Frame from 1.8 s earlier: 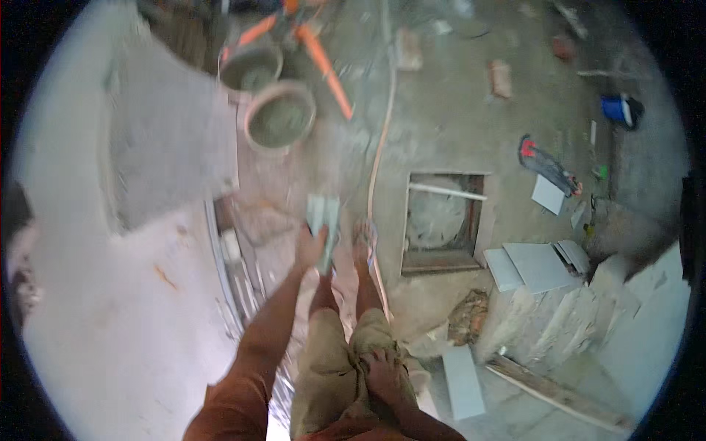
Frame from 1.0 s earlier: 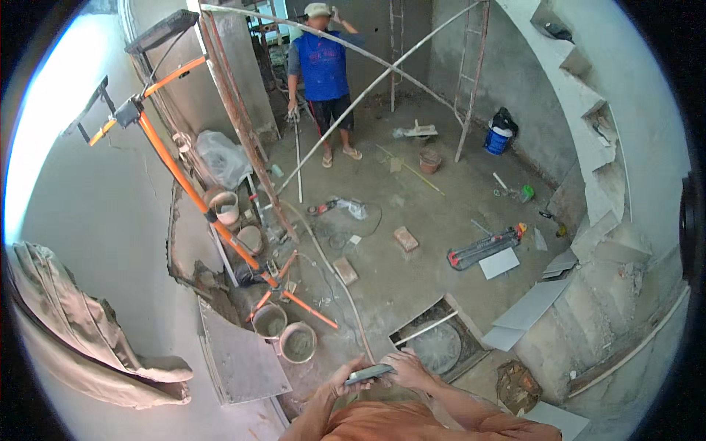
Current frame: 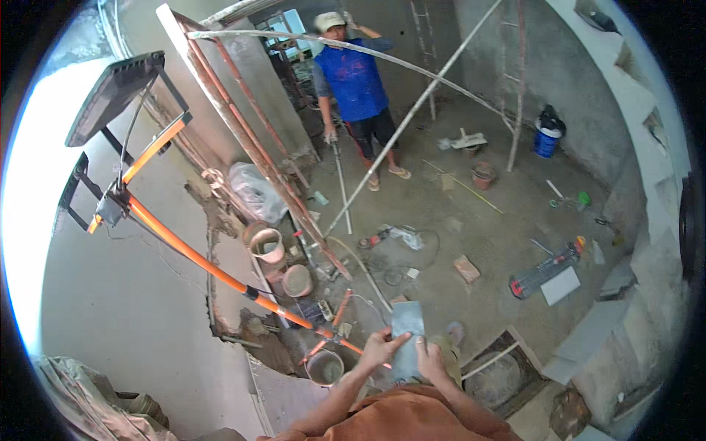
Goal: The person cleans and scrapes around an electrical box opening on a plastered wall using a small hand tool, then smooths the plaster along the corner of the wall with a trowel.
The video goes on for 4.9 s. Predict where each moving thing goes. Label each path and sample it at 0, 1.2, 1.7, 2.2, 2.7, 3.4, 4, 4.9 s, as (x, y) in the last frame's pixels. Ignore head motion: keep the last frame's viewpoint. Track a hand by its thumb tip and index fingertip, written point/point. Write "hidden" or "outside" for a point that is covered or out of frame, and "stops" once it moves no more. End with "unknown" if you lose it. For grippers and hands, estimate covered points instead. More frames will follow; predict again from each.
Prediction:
rectangular steel plastering trowel: (408, 338) (443, 194) (423, 178) (437, 188) (442, 183) (437, 194) (440, 198) (445, 199)
left hand: (409, 337)/(407, 338) (449, 190)/(447, 197) (426, 173)/(420, 175) (440, 181)/(441, 186) (443, 177)/(443, 182) (435, 183)/(438, 188) (439, 187)/(442, 191) (446, 190)/(450, 193)
right hand: (415, 341)/(416, 350) (455, 203)/(459, 208) (442, 181)/(442, 192) (451, 192)/(453, 206) (457, 188)/(456, 203) (453, 191)/(450, 206) (456, 201)/(455, 216) (462, 202)/(459, 213)

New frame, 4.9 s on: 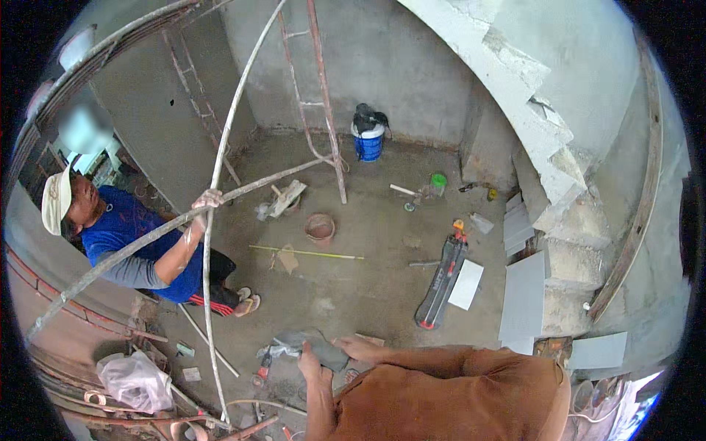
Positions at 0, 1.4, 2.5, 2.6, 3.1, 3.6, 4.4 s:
rectangular steel plastering trowel: (312, 348) (329, 330) (329, 332) (326, 334) stops
left hand: (307, 341)/(312, 337) (329, 327)/(326, 329) (329, 330)/(328, 334) (327, 331)/(325, 333) (319, 330)/(320, 333) stops
right hand: (333, 341)/(336, 345) (354, 342)/(349, 344) (356, 346)/(356, 349) (354, 345)/(356, 345) (350, 345)/(350, 348) (345, 351)/(346, 352) (341, 348)/(341, 347)

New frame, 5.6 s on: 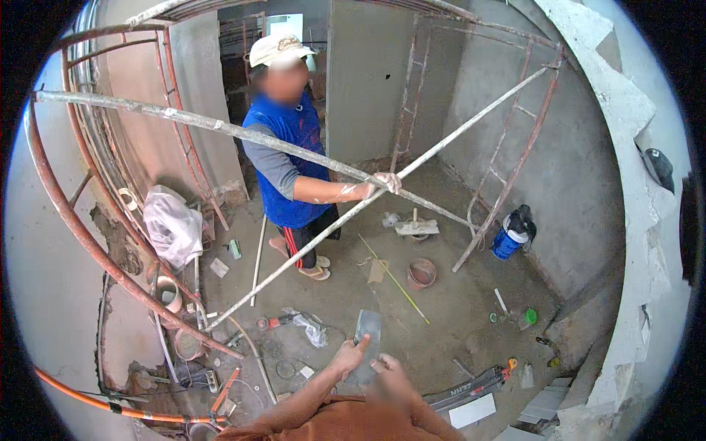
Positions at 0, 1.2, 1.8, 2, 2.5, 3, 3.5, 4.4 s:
rectangular steel plastering trowel: (365, 344) (360, 346) (356, 338) (341, 335) (388, 341) (384, 351) (360, 345) (399, 326)
left hand: (370, 336)/(363, 346) (365, 343)/(364, 346) (350, 330)/(349, 337) (335, 317)/(344, 325) (398, 339)/(394, 335) (386, 340)/(381, 348) (368, 346)/(363, 345) (334, 326)/(365, 325)
right hand: (374, 362)/(371, 363) (374, 365)/(369, 363) (510, 327)/(516, 316) (621, 337)/(629, 326) (387, 363)/(391, 353) (398, 372)/(393, 366) (374, 371)/(366, 363) (392, 360)/(404, 336)

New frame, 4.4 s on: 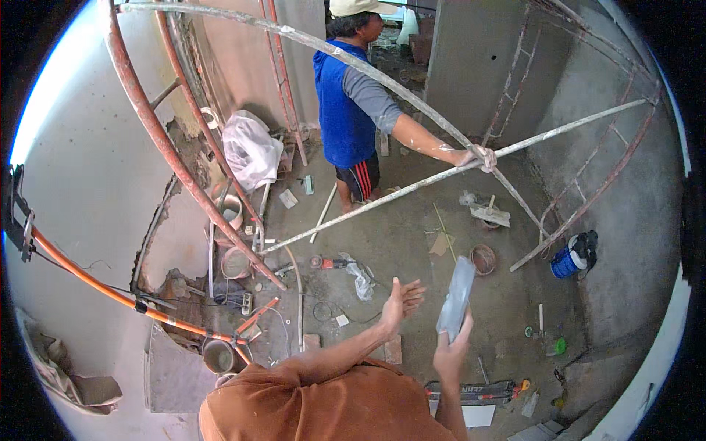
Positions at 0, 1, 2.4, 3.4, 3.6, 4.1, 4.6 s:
rectangular steel plastering trowel: (456, 299) (435, 333) (424, 299) (391, 297) (385, 293) (424, 337) (416, 320)
left hand: (394, 280)/(423, 288) (448, 326)/(443, 314) (420, 277)/(437, 291) (394, 277)/(403, 285) (393, 278)/(402, 286) (427, 321)/(425, 319) (414, 298)/(414, 299)
right hand: (437, 331)/(457, 311) (455, 314)/(459, 302) (451, 319)/(448, 308) (482, 409)/(484, 405) (495, 408)/(496, 402) (450, 348)/(452, 328) (426, 326)/(431, 313)

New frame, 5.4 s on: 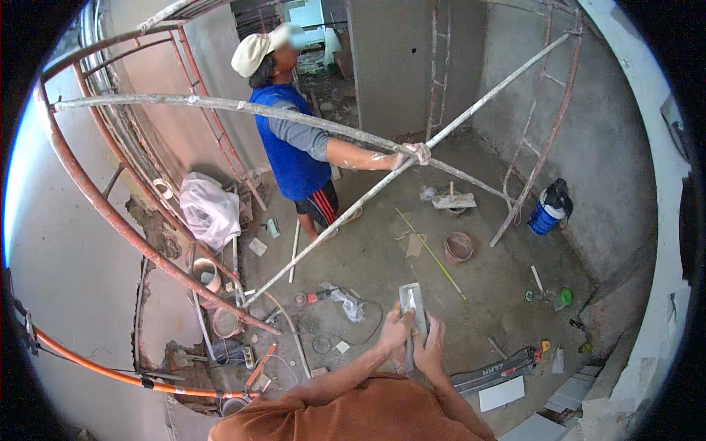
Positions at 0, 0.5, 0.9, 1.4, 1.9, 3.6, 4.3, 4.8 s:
rectangular steel plastering trowel: (414, 322) (405, 327) (396, 329) (392, 326) (400, 323) (443, 387) (451, 347) (482, 350)
left hand: (410, 312)/(413, 303) (388, 284)/(396, 278) (390, 291)/(387, 295) (382, 286)/(378, 293) (401, 295)/(396, 297) (407, 305)/(417, 283) unknown
right hand: (417, 330)/(428, 315) (410, 331)/(412, 319) (405, 332)/(395, 332) (395, 356)/(400, 333) (395, 342)/(407, 326) (438, 395)/(442, 395) (445, 353)/(445, 354) (478, 355)/(480, 355)

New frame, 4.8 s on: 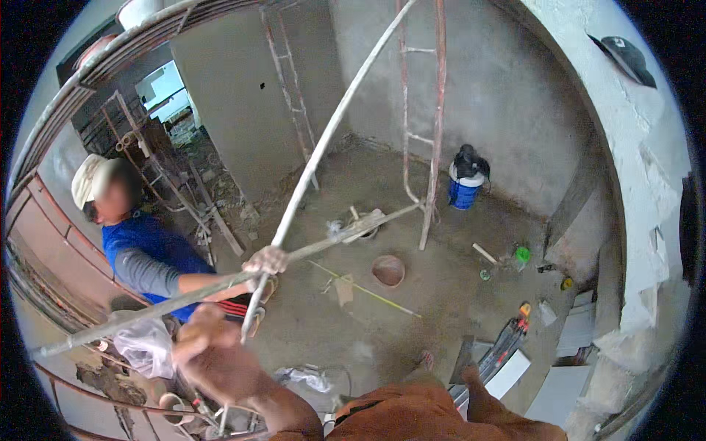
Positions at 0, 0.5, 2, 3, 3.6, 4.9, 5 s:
rectangular steel plastering trowel: (463, 359) (508, 365) (476, 241) (426, 170) (393, 157) (355, 112) (348, 108)
left hand: (203, 378)/(205, 342) (392, 211)/(396, 214) (427, 150)/(415, 137) (406, 218)/(397, 229) (385, 184)/(379, 192) (349, 107)/(348, 113) (348, 103)/(346, 110)
right hand: (462, 366)/(463, 364) (498, 375)/(501, 375) (474, 246)/(474, 249) (428, 170)/(427, 174) (395, 154)/(396, 161) (357, 110)/(356, 118) (350, 109)/(349, 115)

